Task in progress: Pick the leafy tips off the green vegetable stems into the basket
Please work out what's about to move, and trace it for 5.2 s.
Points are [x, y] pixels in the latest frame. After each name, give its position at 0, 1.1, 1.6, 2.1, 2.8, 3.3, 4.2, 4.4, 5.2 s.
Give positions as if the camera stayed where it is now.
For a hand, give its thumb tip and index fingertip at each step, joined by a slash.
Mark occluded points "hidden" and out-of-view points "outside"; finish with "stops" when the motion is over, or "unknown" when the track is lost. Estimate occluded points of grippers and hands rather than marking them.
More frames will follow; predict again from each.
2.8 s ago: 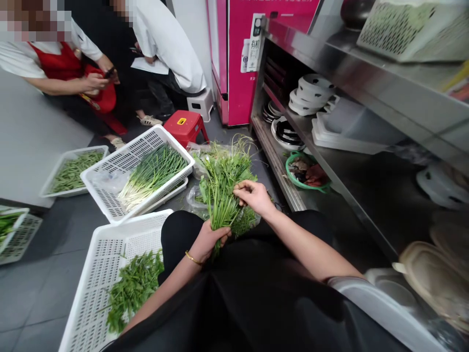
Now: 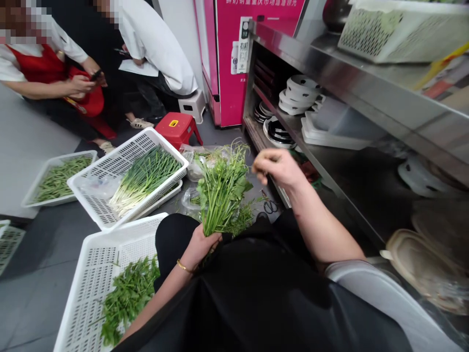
bunch of leafy green vegetable stems: [221, 197] [217, 195] [219, 194] [219, 197] [222, 196] [222, 196] [209, 181] [210, 157] [223, 185]
left hand: [222, 232]/[217, 234] [217, 231]/[212, 232] [221, 229]/[215, 230] [223, 233]/[218, 233] [226, 233]/[221, 236] [224, 233]/[221, 238] [214, 217]/[212, 221] [212, 201]/[207, 188] [230, 233]/[234, 228]
right hand: [249, 159]/[248, 166] [297, 143]/[297, 145] [258, 173]/[254, 172] [235, 187]/[234, 188] [238, 182]/[236, 182] [237, 187]/[236, 189] [238, 217]/[239, 207] [209, 197]/[208, 189] [218, 229]/[225, 234]

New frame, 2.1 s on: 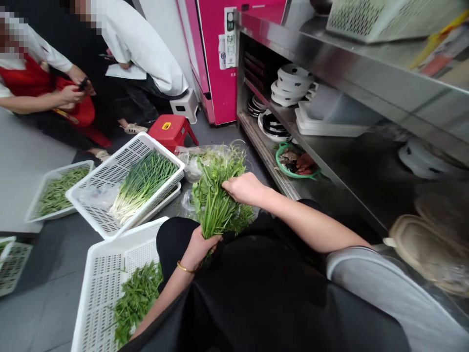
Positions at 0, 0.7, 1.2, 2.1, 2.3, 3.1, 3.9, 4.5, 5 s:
bunch of leafy green vegetable stems: [216, 198] [219, 198] [218, 198] [204, 184] [202, 160] [217, 187] [200, 191] [195, 193] [201, 192]
left hand: [223, 235]/[218, 235] [225, 235]/[221, 238] [223, 235]/[221, 240] [212, 220]/[210, 224] [209, 203]/[203, 190] [228, 235]/[233, 229] [213, 235]/[220, 223] [210, 232]/[213, 223] [213, 232]/[216, 223]
right hand: [230, 188]/[230, 189] [233, 182]/[230, 183] [232, 187]/[232, 189] [235, 219]/[237, 208] [204, 201]/[203, 192] [216, 232]/[224, 236] [236, 178]/[237, 176] [242, 179]/[243, 179] [235, 177]/[236, 167]

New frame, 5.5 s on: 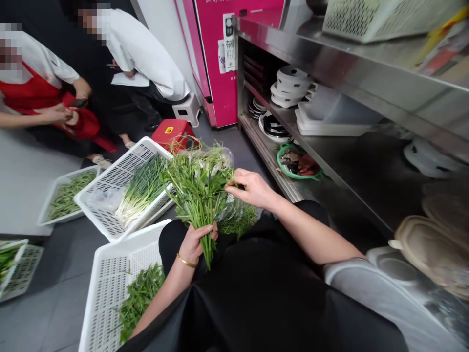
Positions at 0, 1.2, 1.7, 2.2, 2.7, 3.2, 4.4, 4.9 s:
bunch of leafy green vegetable stems: [199, 198] [188, 201] [197, 202] [199, 197] [204, 197] [196, 203] [200, 203] [220, 188]
left hand: [213, 227]/[216, 215] [203, 224]/[206, 215] [212, 230]/[214, 220] [214, 225]/[217, 217] [217, 229]/[217, 230] [211, 234]/[216, 215] [212, 237]/[221, 220] [236, 221]/[238, 211]
right hand: [227, 190]/[227, 190] [255, 205]/[260, 203] [220, 201]/[222, 197] [231, 170]/[231, 165] [216, 216]/[212, 214] [246, 230]/[248, 232] [217, 199]/[219, 200] [236, 184]/[244, 191]

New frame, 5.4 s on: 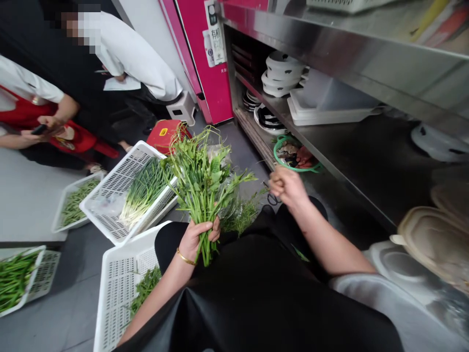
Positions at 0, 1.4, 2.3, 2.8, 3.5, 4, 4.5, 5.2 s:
bunch of leafy green vegetable stems: [200, 188] [194, 193] [191, 197] [184, 199] [182, 199] [189, 193] [189, 202] [186, 205]
left hand: [213, 224]/[218, 209] [214, 226]/[212, 228] [213, 232]/[213, 229] [209, 225]/[210, 221] [208, 223]/[204, 218] [214, 229]/[210, 220] [209, 226]/[207, 220] [201, 230]/[203, 216]
right hand: [283, 164]/[288, 179] [234, 185]/[237, 189] [214, 215]/[217, 218] [228, 202]/[225, 202] [227, 262]/[224, 261] [215, 206]/[223, 210] [215, 210]/[224, 210] [217, 212]/[216, 209]

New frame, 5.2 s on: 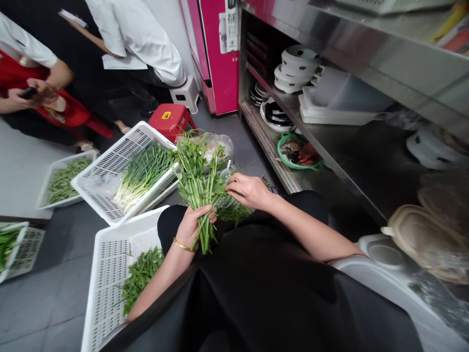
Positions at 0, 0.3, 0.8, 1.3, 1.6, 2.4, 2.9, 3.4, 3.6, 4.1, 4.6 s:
bunch of leafy green vegetable stems: [199, 183] [201, 186] [183, 180] [175, 179] [180, 187] [184, 178] [171, 181] [168, 188] [182, 187] [191, 179] [185, 187]
leafy green sprig: [225, 179] [222, 179] [217, 179] [112, 226] hidden hidden hidden hidden hidden hidden hidden
left hand: [214, 207]/[214, 196] [215, 210]/[213, 204] [214, 207]/[209, 200] [198, 208]/[197, 204] [196, 214]/[200, 201] [207, 204]/[204, 193] [196, 208]/[194, 193] [196, 203]/[192, 197] [206, 206]/[203, 198] [209, 211]/[208, 194] [206, 217]/[206, 205]
right hand: [230, 192]/[227, 191] [235, 189]/[234, 191] [227, 199]/[234, 200] [164, 196]/[164, 192] [216, 197]/[216, 193] [270, 159]/[267, 167] [237, 202]/[244, 210] [237, 178]/[236, 183] [214, 214]/[218, 214] [239, 169]/[240, 174] [231, 188]/[227, 185]

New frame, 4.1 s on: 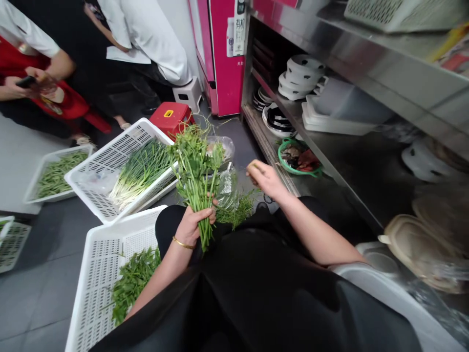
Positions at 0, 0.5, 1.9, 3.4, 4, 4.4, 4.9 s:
bunch of leafy green vegetable stems: [196, 179] [189, 187] [204, 182] [199, 182] [188, 184] [185, 185] [191, 192]
handful of leafy green tips: hidden hidden hidden hidden [330, 194] [255, 199] [261, 207]
left hand: [213, 212]/[212, 195] [209, 218]/[209, 206] [212, 219]/[211, 209] [217, 220]/[219, 207] [204, 218]/[204, 208] [201, 217]/[202, 206] [204, 224]/[205, 216]
right hand: [245, 172]/[245, 176] [236, 190]/[231, 187] [235, 202]/[235, 197] [240, 186]/[230, 182] [317, 174]/[311, 176] [252, 200]/[251, 194] [243, 198]/[243, 199]

